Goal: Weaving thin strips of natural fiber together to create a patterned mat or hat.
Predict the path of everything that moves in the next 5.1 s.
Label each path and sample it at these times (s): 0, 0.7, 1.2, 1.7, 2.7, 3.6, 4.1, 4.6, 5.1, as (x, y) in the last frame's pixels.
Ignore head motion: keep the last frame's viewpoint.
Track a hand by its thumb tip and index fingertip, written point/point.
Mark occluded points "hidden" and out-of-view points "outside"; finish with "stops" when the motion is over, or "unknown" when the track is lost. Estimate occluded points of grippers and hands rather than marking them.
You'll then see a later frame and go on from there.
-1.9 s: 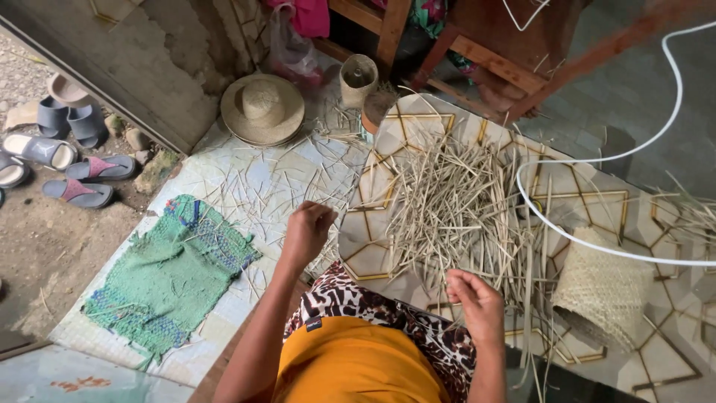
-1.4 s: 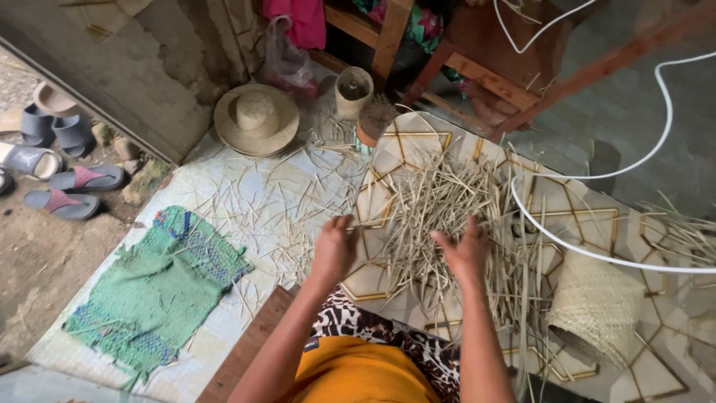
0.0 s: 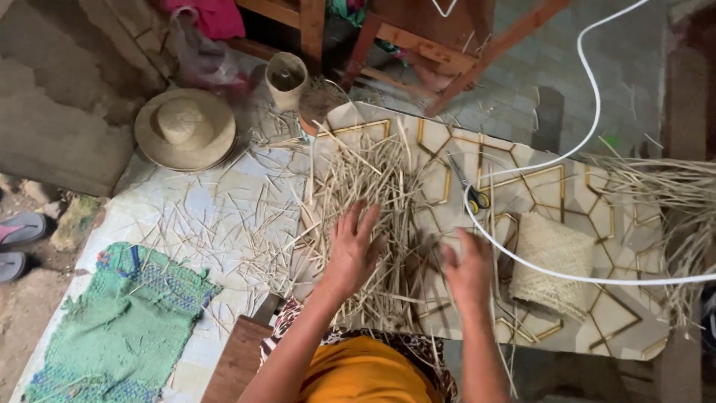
pile of loose straw offcuts: (360, 218) (379, 226) (376, 234) stops
left hand: (385, 237)/(378, 205) (396, 272)/(388, 236) (410, 289)/(435, 278) (433, 283)/(449, 293) (407, 229)/(409, 238) (418, 219)/(436, 200) (429, 215)/(442, 198) (426, 229)/(426, 211) (446, 279)/(456, 273)
right hand: (447, 247)/(459, 228) (493, 283)/(509, 276) (465, 295)/(463, 289) (513, 366)/(524, 345) (497, 308)/(492, 298) (516, 313)/(515, 302) (501, 318)/(497, 309) (476, 285)/(484, 281) (501, 291)/(494, 284)

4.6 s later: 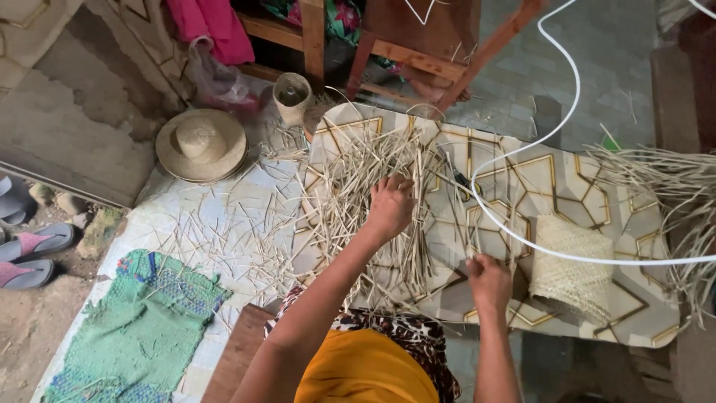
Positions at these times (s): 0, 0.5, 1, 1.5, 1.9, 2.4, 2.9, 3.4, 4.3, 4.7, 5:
pile of loose straw offcuts: (360, 201) (360, 201) (360, 201) (360, 201) (360, 201) (360, 201) (360, 201) (360, 201) (371, 205) (408, 212) (403, 220)
tied bundle of straw strips: (418, 207) (418, 207) (418, 207) (418, 207) (418, 207) (418, 207) (412, 206) (457, 221) (472, 237) (498, 233) (490, 232)
long straw strip: hidden (537, 302) (448, 261) (452, 250) (443, 254) (548, 202) (518, 229) (515, 243) hidden hidden hidden
left hand: (413, 204)/(412, 188) (426, 238)/(435, 232) (386, 284)/(378, 293) (335, 282)/(327, 306) (277, 235)/(288, 250) (332, 230)/(343, 241) (414, 243)/(413, 247) (438, 270)/(442, 269) (383, 241)/(365, 198) (420, 238)/(434, 213) (428, 280)/(434, 271)
right hand: (467, 263)/(476, 260) (483, 253)/(476, 247) (484, 242)/(483, 239) (528, 243)/(524, 234) (599, 290)/(598, 282) (532, 312)/(527, 309) (518, 305)/(528, 307) (461, 262)/(459, 260) (471, 272)/(475, 273) (490, 274)/(499, 278) (494, 273)/(500, 272)

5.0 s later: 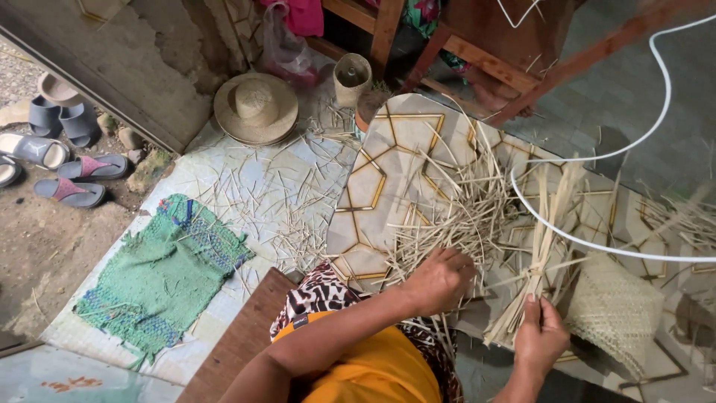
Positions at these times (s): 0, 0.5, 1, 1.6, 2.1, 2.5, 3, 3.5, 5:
tied bundle of straw strips: (540, 255) (554, 260) (546, 263) (512, 249) stops
thin straw strip: hidden hidden hidden (480, 299) (488, 285) (497, 285) (390, 253) (417, 296) (515, 332)
left hand: (465, 288)/(473, 281) (446, 287)/(478, 261) (418, 223)/(424, 191) (453, 312)/(462, 300) (452, 276)/(456, 279) (431, 266)/(432, 276) (386, 211)/(390, 221) (416, 250)/(428, 249) (513, 345)/(513, 337)
right hand: (532, 298)/(538, 298) (545, 305)/(550, 301) (538, 305)/(548, 306) (501, 298)/(503, 294) (514, 292)/(513, 291) (580, 309)/(582, 309) (560, 296)/(556, 294) (429, 328)/(433, 330) (511, 339)/(513, 333)

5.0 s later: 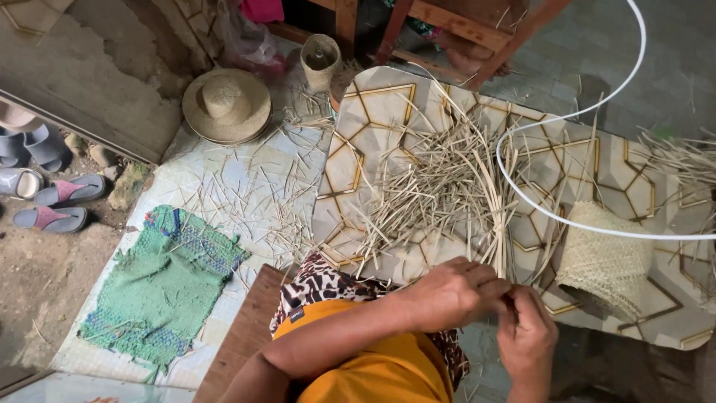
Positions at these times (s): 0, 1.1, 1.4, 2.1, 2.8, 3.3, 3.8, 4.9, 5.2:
thin straw strip: (506, 293) (396, 183) (380, 156) (432, 250) (444, 267) (478, 295) (450, 240) (438, 253) (402, 264)
left hand: (503, 307)/(502, 299) (395, 186)/(398, 188) (392, 181)/(412, 198) (410, 257)/(410, 259) (448, 243)/(444, 251) (448, 239)/(439, 248) (474, 248)/(468, 260) (435, 251)/(436, 262) (419, 277)/(398, 293)
right hand: (504, 301)/(505, 294) (512, 276)/(515, 278) (459, 270)/(455, 266) (448, 253)/(444, 250) (446, 269)/(441, 274) (515, 365)/(510, 365) outside (455, 236)/(451, 232) (520, 230)/(510, 219)

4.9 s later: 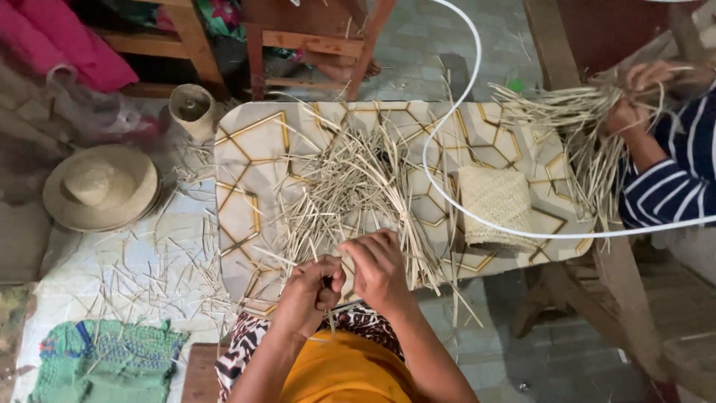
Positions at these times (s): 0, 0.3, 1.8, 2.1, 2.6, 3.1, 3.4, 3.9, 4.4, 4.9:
thin straw strip: (338, 269) (305, 295) (327, 265) (337, 259) (347, 270) (348, 271) (347, 260) (343, 254) (344, 283) (376, 273)
left hand: (336, 268)/(337, 279) (326, 300)/(310, 324) (334, 271)/(330, 287) (321, 269)/(322, 268) (339, 282)/(347, 272) (311, 270)/(332, 271) (274, 260)/(299, 258) (224, 257)/(245, 248) (300, 258)/(311, 256) (356, 286)/(356, 292)
right hand: (348, 247)/(342, 245) (408, 216)/(393, 211) (340, 278)/(333, 270) (362, 267)/(357, 268) (347, 276)/(348, 265) (364, 271)/(367, 274) (402, 262)/(403, 262) (445, 257)/(446, 257) (385, 274)/(380, 274) (401, 265)/(398, 267)

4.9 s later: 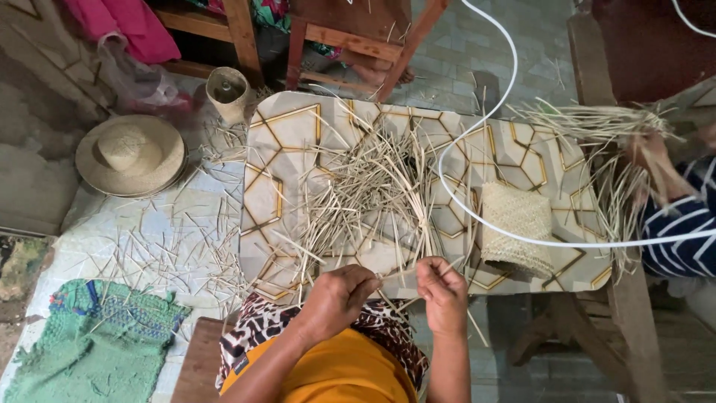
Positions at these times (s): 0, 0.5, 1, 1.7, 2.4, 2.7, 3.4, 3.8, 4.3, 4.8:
thin straw strip: (397, 273) (392, 273) (379, 243) (383, 257) (374, 233) (404, 264) (357, 242) (363, 242) (341, 245) (306, 213)
left hand: (379, 282)/(376, 289) (364, 270)/(368, 277) (363, 264)/(369, 263) (373, 270)/(374, 277) (357, 254)/(360, 265) (371, 273)/(372, 287) (346, 256)/(351, 257) (356, 242)/(360, 253) (304, 203)/(313, 214) (305, 214)/(317, 215)
right hand: (423, 270)/(419, 271) (447, 260)/(426, 267) (388, 276)/(383, 271) (383, 273)/(382, 269) (383, 277)/(383, 258) (386, 268)/(384, 262) (400, 243)/(398, 242) (373, 262)/(368, 265) (439, 280)/(433, 280) (429, 234)/(439, 234)

